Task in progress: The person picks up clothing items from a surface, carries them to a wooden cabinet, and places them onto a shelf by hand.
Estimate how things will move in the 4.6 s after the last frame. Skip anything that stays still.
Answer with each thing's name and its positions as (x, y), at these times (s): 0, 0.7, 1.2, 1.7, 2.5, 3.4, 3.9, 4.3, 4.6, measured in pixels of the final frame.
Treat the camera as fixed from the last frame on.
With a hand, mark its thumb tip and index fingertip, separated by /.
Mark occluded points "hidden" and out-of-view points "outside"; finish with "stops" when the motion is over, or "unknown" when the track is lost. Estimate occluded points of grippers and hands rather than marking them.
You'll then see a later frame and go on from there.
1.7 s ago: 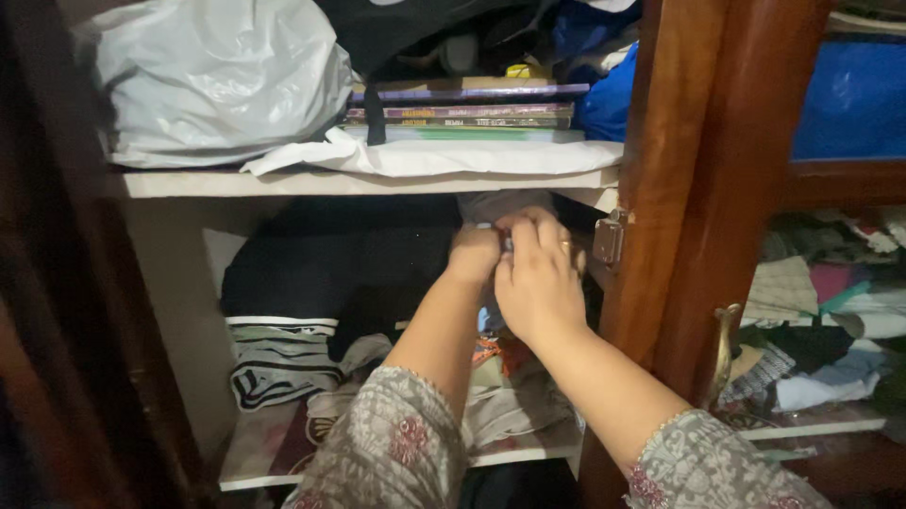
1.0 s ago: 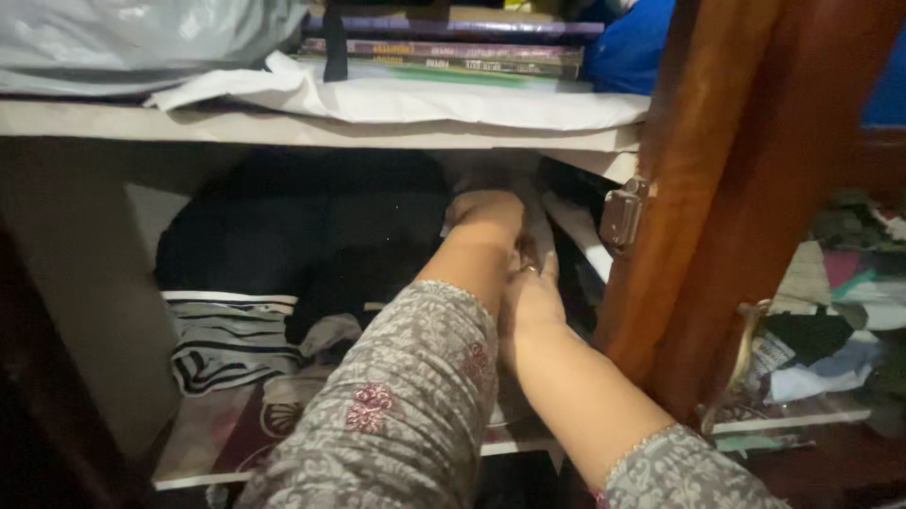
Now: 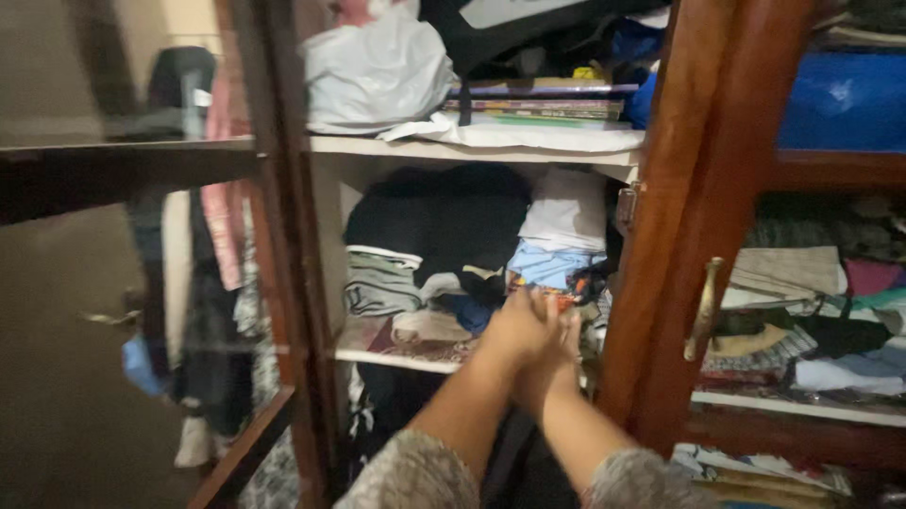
left hand: (557, 308)/(530, 297) (545, 482)/(529, 439) outside outside unknown
right hand: (513, 347)/(517, 298) outside/(513, 455) outside outside unknown

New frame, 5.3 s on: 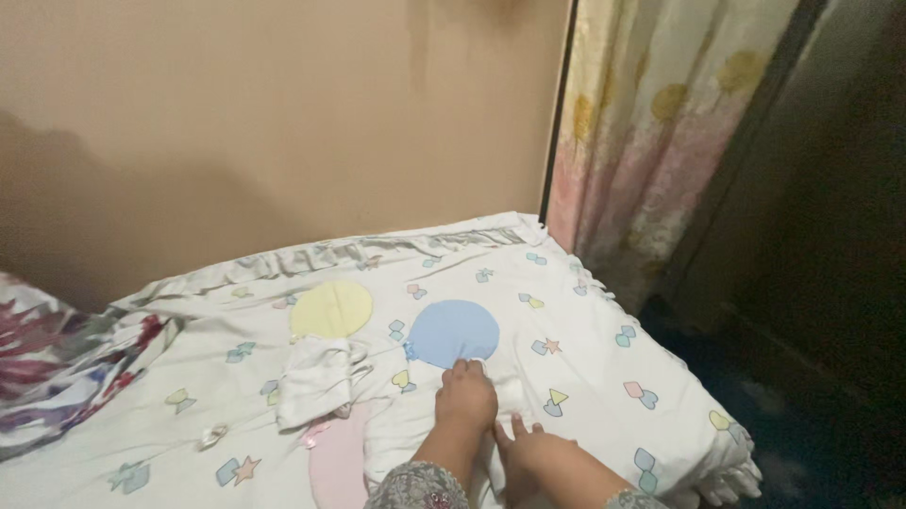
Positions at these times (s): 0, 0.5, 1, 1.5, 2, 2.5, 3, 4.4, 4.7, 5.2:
smooth white folded garment: (498, 403) (509, 431) (542, 500) outside outside outside hidden hidden hidden hidden
left hand: (484, 382)/(478, 374) (523, 398)/(497, 387) (528, 452)/(496, 456) outside outside outside outside unknown
right hand: (493, 501)/(488, 420) outside/(471, 441) outside/(549, 467) outside outside outside outside unknown

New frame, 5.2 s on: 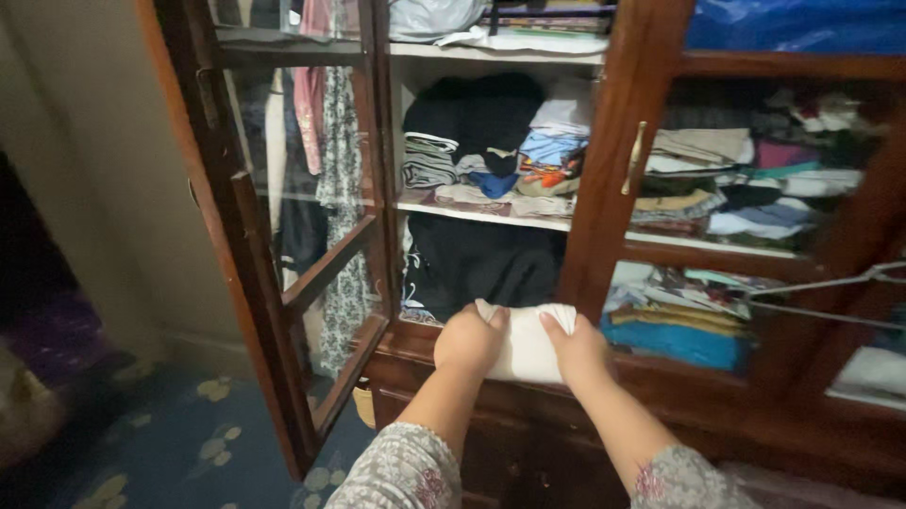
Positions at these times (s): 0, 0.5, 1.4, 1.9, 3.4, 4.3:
smooth white folded garment: (527, 342) (500, 285) (437, 208) (435, 203) (438, 196) (438, 196)
left hand: (503, 309)/(477, 315) (480, 249)/(460, 260) (457, 213)/(450, 204) (448, 211)/(437, 203) (457, 237)/(445, 204) (387, 299)/(362, 262)
right hand: (544, 317)/(566, 325) (527, 280)/(526, 282) (467, 224)/(477, 225) (467, 223)/(480, 229) (464, 226)/(471, 185) (378, 311)/(367, 264)

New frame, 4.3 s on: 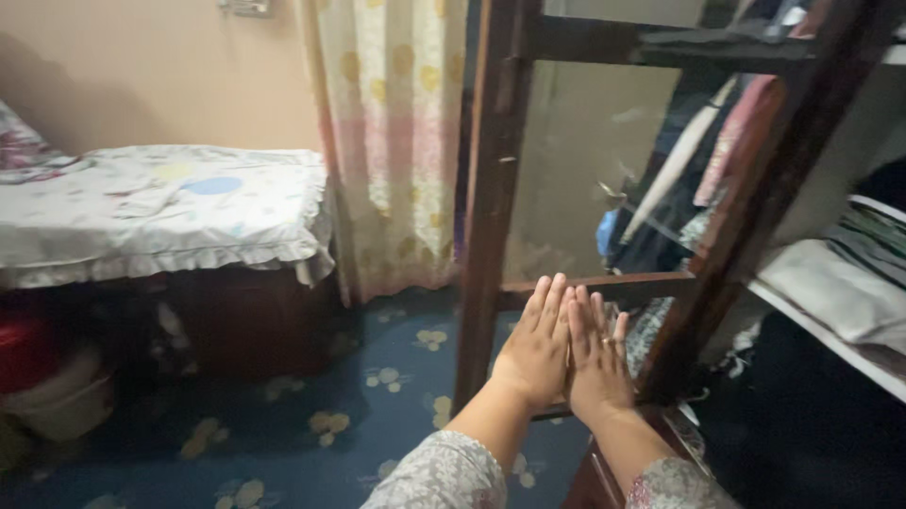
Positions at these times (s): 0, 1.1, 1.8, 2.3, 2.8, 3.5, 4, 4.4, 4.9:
left hand: (566, 349)/(569, 295) (486, 393)/(516, 345) outside outside/(297, 497) (142, 356)/(172, 316) (112, 309)/(132, 278) (171, 264)/(182, 238) (176, 241)/(187, 222) (186, 233)/(200, 213)
right hand: (564, 355)/(578, 303) (506, 404)/(521, 357) outside outside/(321, 496) (153, 347)/(189, 307) (122, 302)/(146, 263) (173, 254)/(193, 225) (178, 236)/(192, 208) (189, 226)/(190, 204)

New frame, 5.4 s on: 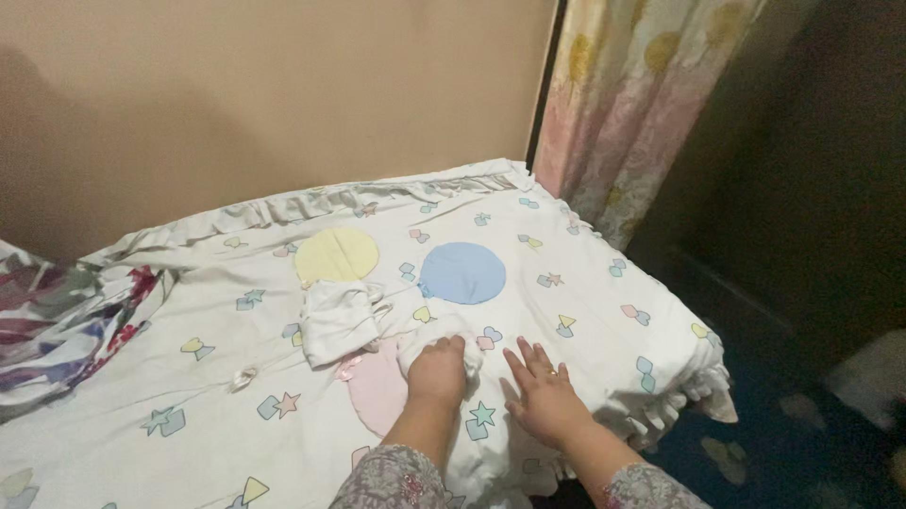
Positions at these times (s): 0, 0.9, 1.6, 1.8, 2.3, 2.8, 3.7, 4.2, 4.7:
wrinkled white folded garment: (439, 346) (751, 414) outside hidden hidden outside hidden outside outside
left hand: (459, 363)/(462, 345) (683, 351)/(688, 382) outside outside outside outside outside outside outside
right hand: (511, 405)/(509, 353) (794, 403)/(778, 385) outside unknown

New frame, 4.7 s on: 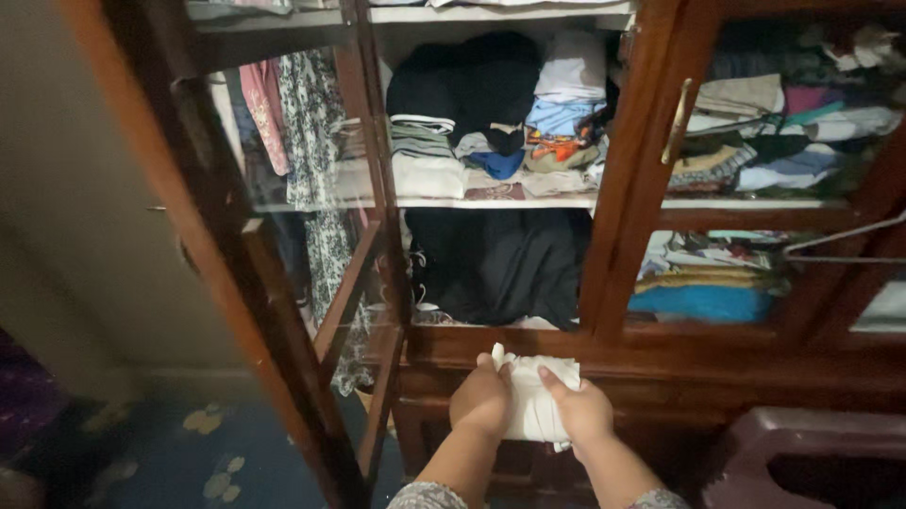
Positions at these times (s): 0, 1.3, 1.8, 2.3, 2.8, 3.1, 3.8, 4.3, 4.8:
wrinkled white folded garment: (538, 399) (515, 231) (467, 191) (431, 192) (433, 199) (434, 198) (418, 184) stops
left hand: (507, 363)/(492, 370) (508, 240)/(497, 224) (453, 180)/(443, 151) (460, 203)/(452, 184) (469, 219)/(443, 192) (469, 223)/(442, 192) (503, 301)/(489, 245) (539, 362)/(523, 308) (499, 457)/(482, 384)
right hand: (543, 370)/(548, 383) (557, 236)/(568, 217) (532, 303)/(540, 229) (531, 303)/(536, 229) (532, 302)/(536, 229) (532, 303)/(536, 227) (550, 313)/(550, 241) (598, 397)/(591, 323) (554, 494)/(558, 399)

